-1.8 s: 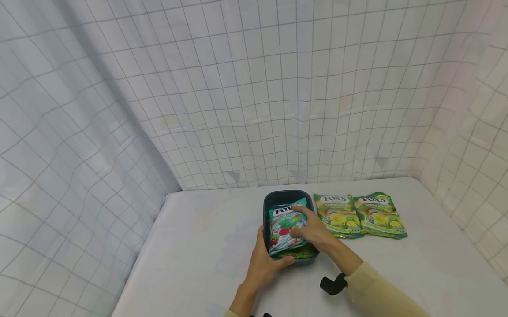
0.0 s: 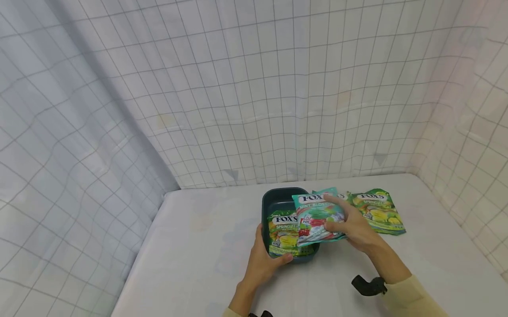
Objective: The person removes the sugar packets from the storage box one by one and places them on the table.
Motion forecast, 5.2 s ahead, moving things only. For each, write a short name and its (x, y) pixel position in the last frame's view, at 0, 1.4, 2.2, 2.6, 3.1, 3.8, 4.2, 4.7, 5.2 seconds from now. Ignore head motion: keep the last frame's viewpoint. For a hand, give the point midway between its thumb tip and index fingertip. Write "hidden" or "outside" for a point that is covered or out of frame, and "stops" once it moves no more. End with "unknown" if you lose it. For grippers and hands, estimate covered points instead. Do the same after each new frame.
teal Fox's mint candy packet: (319, 217) (347, 240) (344, 251) stops
right hand: (314, 209) (344, 233) (339, 244) (342, 242) (349, 235) (346, 223) (332, 212) (317, 203) (304, 198)

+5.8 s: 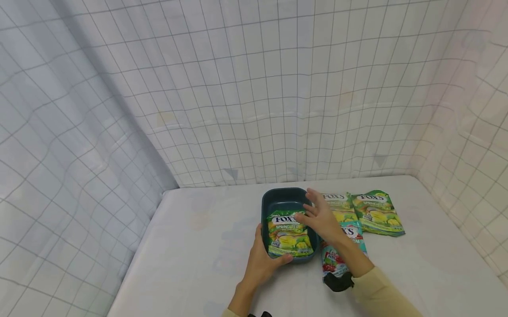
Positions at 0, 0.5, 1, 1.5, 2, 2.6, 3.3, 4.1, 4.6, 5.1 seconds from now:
green and yellow Fox's candy packet: (289, 234) (289, 234) (289, 234) (289, 234) (289, 234) (287, 232) (287, 230) (294, 221) (302, 219) (315, 217)
right hand: (293, 201) (287, 208) (283, 215) (283, 217) (284, 218) (279, 219) (277, 223) (287, 212) (295, 209) (308, 207)

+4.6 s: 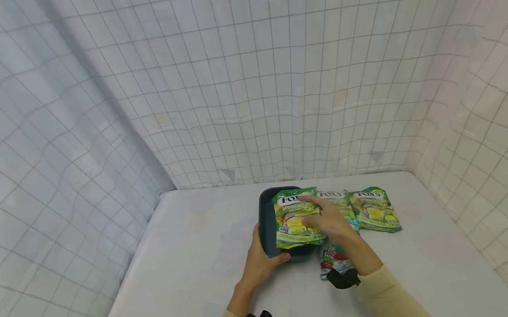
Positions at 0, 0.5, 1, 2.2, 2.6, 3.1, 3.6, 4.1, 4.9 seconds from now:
green and yellow Fox's candy packet: (299, 217) (312, 215) (326, 216) (362, 220) (374, 228) (384, 233) (388, 239) (388, 244) (387, 244)
right hand: (292, 208) (305, 206) (319, 207) (356, 210) (365, 217) (376, 223) (382, 228) (380, 232) (381, 236)

